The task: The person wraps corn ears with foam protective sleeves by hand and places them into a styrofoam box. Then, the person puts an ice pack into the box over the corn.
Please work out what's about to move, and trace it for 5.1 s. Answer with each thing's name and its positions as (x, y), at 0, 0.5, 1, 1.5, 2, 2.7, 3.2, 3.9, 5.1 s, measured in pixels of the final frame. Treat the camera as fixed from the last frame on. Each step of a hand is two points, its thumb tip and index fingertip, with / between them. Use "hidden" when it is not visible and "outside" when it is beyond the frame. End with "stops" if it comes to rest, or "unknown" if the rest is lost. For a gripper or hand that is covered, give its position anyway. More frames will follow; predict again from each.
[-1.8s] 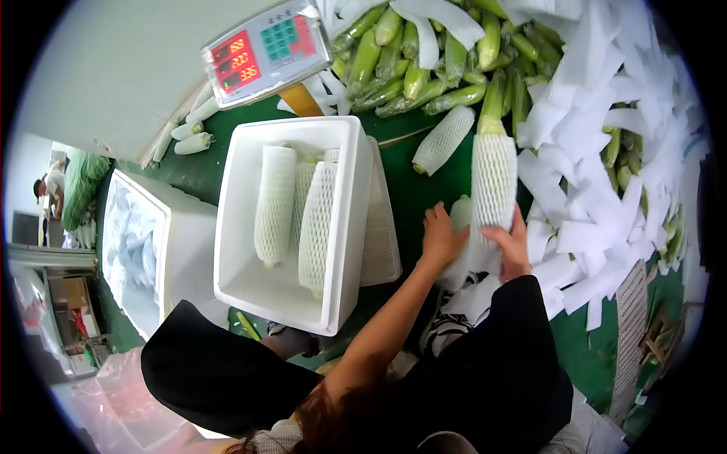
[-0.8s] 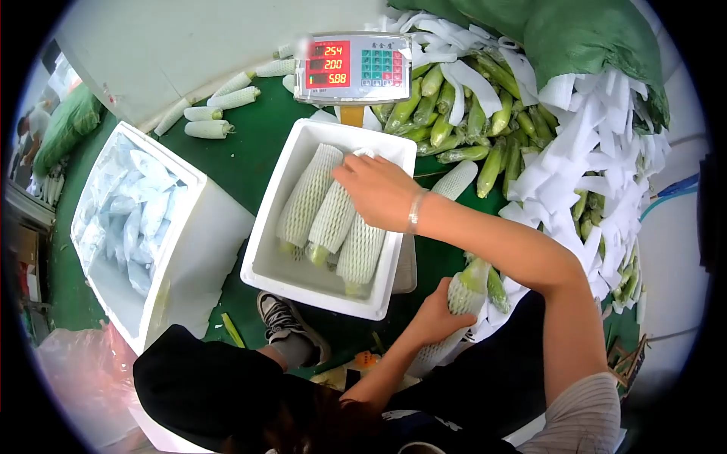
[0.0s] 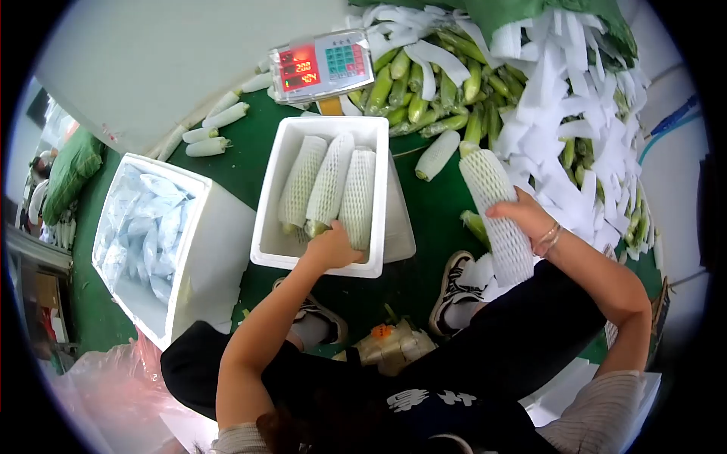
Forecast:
corn ear in foam net: (495, 213) (472, 228) (504, 194) (450, 194) (444, 187) stops
plastic-wrapped green corn ear: (475, 227) (475, 227) (475, 227) (475, 227) (475, 227) (498, 227) stops
bunch of white foam sleeves: hidden hidden hidden (548, 198) (548, 198) (564, 200) (542, 186) (582, 210) (588, 247)
left hand: (361, 251)/(332, 227) (366, 220)/(339, 196) (380, 212)/(369, 185) (459, 202)/(447, 182) (480, 178)/(480, 160) (498, 246)/(492, 231) (509, 182)/(503, 168) (489, 197)/(476, 197) (487, 194)/(480, 189)
right hand: (491, 213)/(488, 194) (483, 251)/(473, 204) (493, 195)/(493, 182) (485, 204)/(491, 191) (505, 184)/(504, 174) (553, 209)/(548, 192) (527, 155)/(539, 145) (596, 197)/(612, 188) (523, 201)/(533, 197)

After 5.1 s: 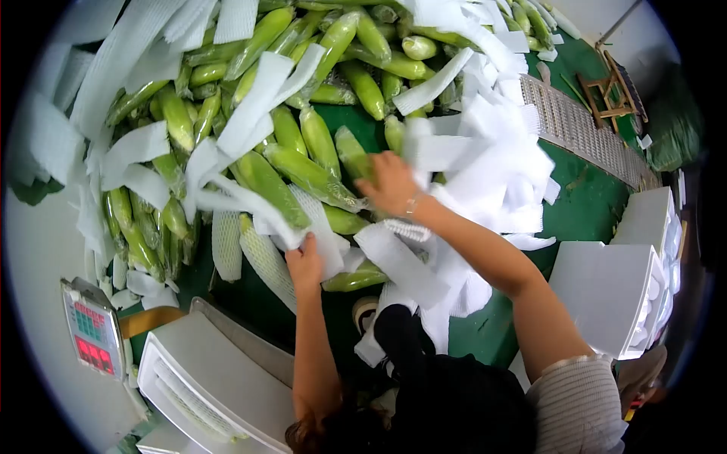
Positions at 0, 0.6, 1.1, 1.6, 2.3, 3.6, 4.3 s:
plastic-wrapped green corn ear: (394, 134) (394, 134) (394, 134) (394, 134) (415, 205) outside (257, 439)
white foam net sleeve: hidden (404, 282) (383, 256) (405, 170) (412, 204) outside (260, 433)
left hand: (313, 232)/(302, 225) (231, 224)/(228, 214) (356, 209)/(354, 195) (408, 157)/(397, 157) (384, 207)/(389, 210) outside outside
right hand: (364, 184)/(373, 159) (366, 239)/(357, 213) (372, 206)/(365, 198) (435, 171)/(432, 177) (417, 189)/(415, 196) outside/(251, 446) (273, 437)/(252, 430)

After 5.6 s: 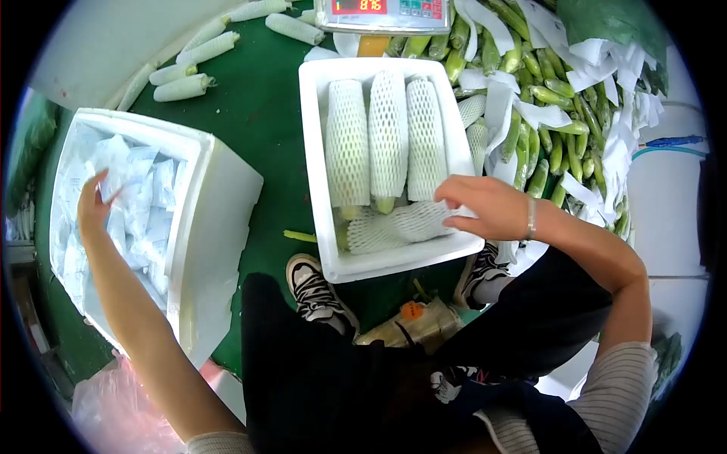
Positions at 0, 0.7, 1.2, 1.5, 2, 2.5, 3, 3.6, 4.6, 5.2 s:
white styrofoam box: (390, 168) (390, 168) (383, 165) (473, 216) (611, 417) (521, 428) (590, 320) stops
pale blue ice pack: (114, 187) (383, 207) (346, 205) (346, 205) (346, 205) (346, 205) hidden hidden hidden hidden
plastic-wrapped green corn ear: (506, 220) (506, 220) (506, 220) (506, 220) (506, 220) (506, 220) (506, 220) (506, 220) (506, 220) (527, 226)
white foam net sleeve: hidden hidden hidden hidden hidden hidden hidden (569, 219) (533, 237) (537, 226)
left hand: (99, 175)/(102, 168) (380, 212)/(405, 168) (322, 241)/(320, 220) (431, 248)/(401, 230) (636, 207)/(637, 189) (538, 170)/(541, 153) (471, 184)/(465, 169) (484, 179)/(476, 163) (525, 216)/(522, 213) (518, 225)/(512, 230)
right hand: (455, 226)/(446, 202) (442, 203)/(439, 183) (451, 183)/(446, 179) (540, 253)/(532, 250) outside outside/(498, 451) (595, 340)/(596, 334) (573, 219)/(585, 209) (524, 229)/(520, 226) (547, 232)/(543, 241)

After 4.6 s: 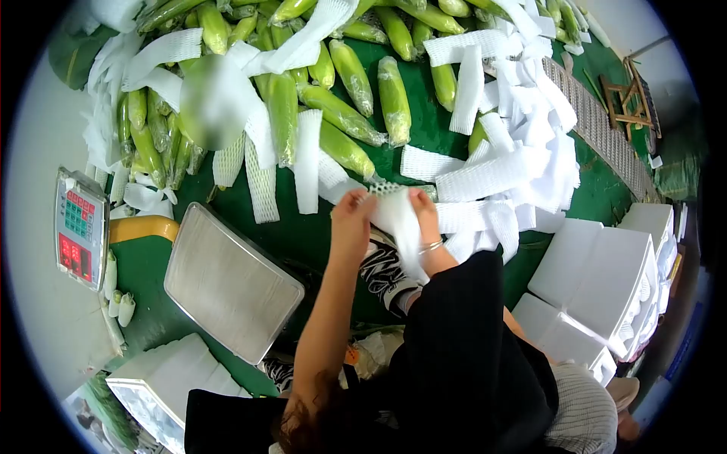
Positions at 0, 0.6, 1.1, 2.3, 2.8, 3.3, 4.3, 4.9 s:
plastic-wrapped green corn ear: (392, 194) (394, 200) (364, 176) (262, 168) stops
white foam net sleeve: (398, 227) (358, 245) (365, 182) (262, 174) stops
plastic-wrapped green corn ear: (344, 150) (344, 150) (344, 150) (344, 150) (344, 150) (344, 150) (358, 152) (361, 154)
white foam net sleeve: hidden hidden hidden (257, 120) (384, 170) (360, 213) (365, 150) (361, 150)
left hand: (372, 200)/(370, 194) (372, 221)/(380, 220) (353, 179)/(352, 181) (256, 106)/(242, 100) (392, 122)/(386, 100) (337, 166)/(344, 162) (320, 132)/(331, 138) (330, 150)/(343, 158)
right hand: (400, 198)/(395, 197) (405, 217)/(416, 220) (387, 178)/(387, 187) (463, 148)/(470, 114) (396, 151)/(415, 107) (357, 160)/(363, 163) (359, 122)/(355, 128) (374, 158)/(369, 152)

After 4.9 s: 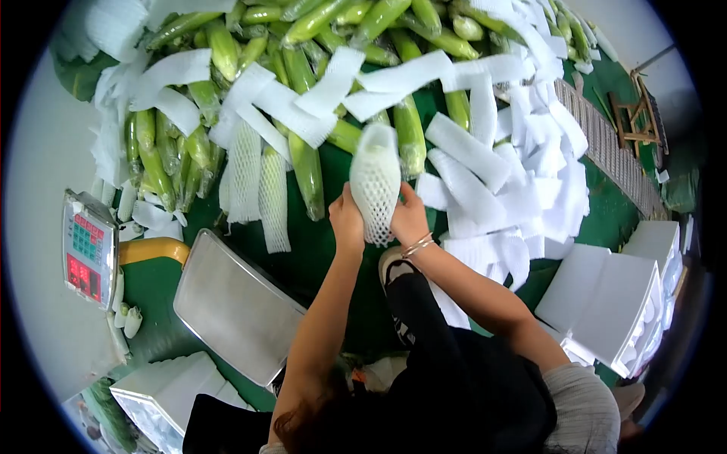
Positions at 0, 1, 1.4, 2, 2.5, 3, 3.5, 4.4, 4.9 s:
plastic-wrapped green corn ear: (375, 187) (351, 211) (354, 216) stops
white foam net sleeve: (375, 184) (347, 218) (354, 228) stops
plastic-wrapped green corn ear: (307, 173) (307, 173) (307, 173) (307, 173) (288, 214) (315, 237) (327, 262) stops
white foam net sleeve: hidden (338, 112) (351, 203) (283, 75) (299, 241) (313, 232) (327, 261) stops
plastic-wrapped green corn ear: (344, 136) (344, 136) (344, 136) (344, 136) (344, 136) (344, 136) (344, 136) (358, 181) (358, 160)
white foam net sleeve: hidden hidden hidden hidden hidden (396, 120) (346, 185) (330, 231) (358, 152)
left hand: (344, 183)/(357, 191) (337, 242)/(320, 221) (303, 166)/(311, 156) (280, 97)/(276, 95) (279, 197)/(277, 201) (293, 235)/(296, 232) (345, 159)/(341, 141) (352, 187)/(372, 187) (336, 151)/(322, 154)
right hand: (388, 192)/(383, 185) (330, 98)/(328, 60) (314, 154)/(303, 181) (307, 79)/(301, 91) (308, 196)/(312, 201) (333, 221)/(326, 209) (369, 132)/(364, 110) (371, 182)/(379, 184) (369, 165)/(366, 179)

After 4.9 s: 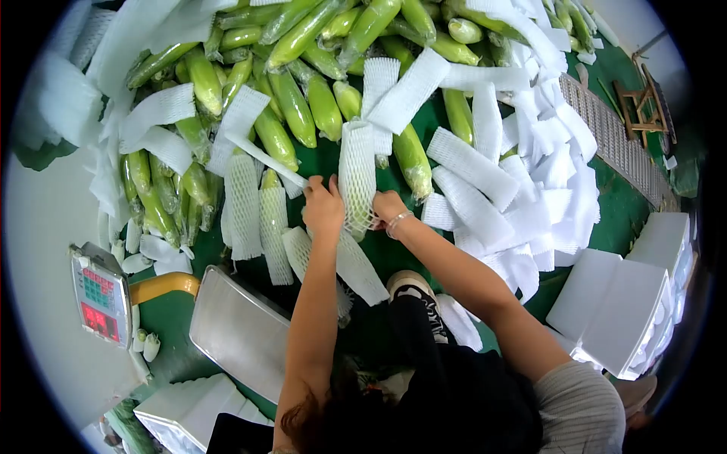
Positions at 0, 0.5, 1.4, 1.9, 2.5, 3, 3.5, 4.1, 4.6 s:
plastic-wrapped green corn ear: (357, 187) (299, 228) (317, 214) stops
white foam net sleeve: (357, 179) (292, 217) (326, 213) stops
plastic-wrapped green corn ear: (349, 102) (349, 102) (349, 102) (349, 102) (385, 190) (406, 224) (394, 225) (387, 207) (365, 185)
white foam net sleeve: (409, 91) (409, 91) (367, 205) (337, 148) (355, 250) (383, 254) (399, 221) (393, 187) (369, 177)
left hand: (334, 180)/(320, 183) (290, 229)/(287, 214) (366, 158)/(370, 145) (337, 124)/(342, 115) (370, 185)/(384, 195) (390, 194)/(388, 200) (377, 201)/(375, 218) (407, 242)/(376, 210) (375, 213)/(343, 209)
right hand: (370, 189)/(367, 204) (344, 183)/(332, 156) (374, 156)/(375, 145) (374, 110)/(370, 118) (391, 190)/(403, 192) (426, 204)/(420, 210) (410, 206)/(405, 213) (415, 205)/(410, 216) (454, 148)/(447, 136)

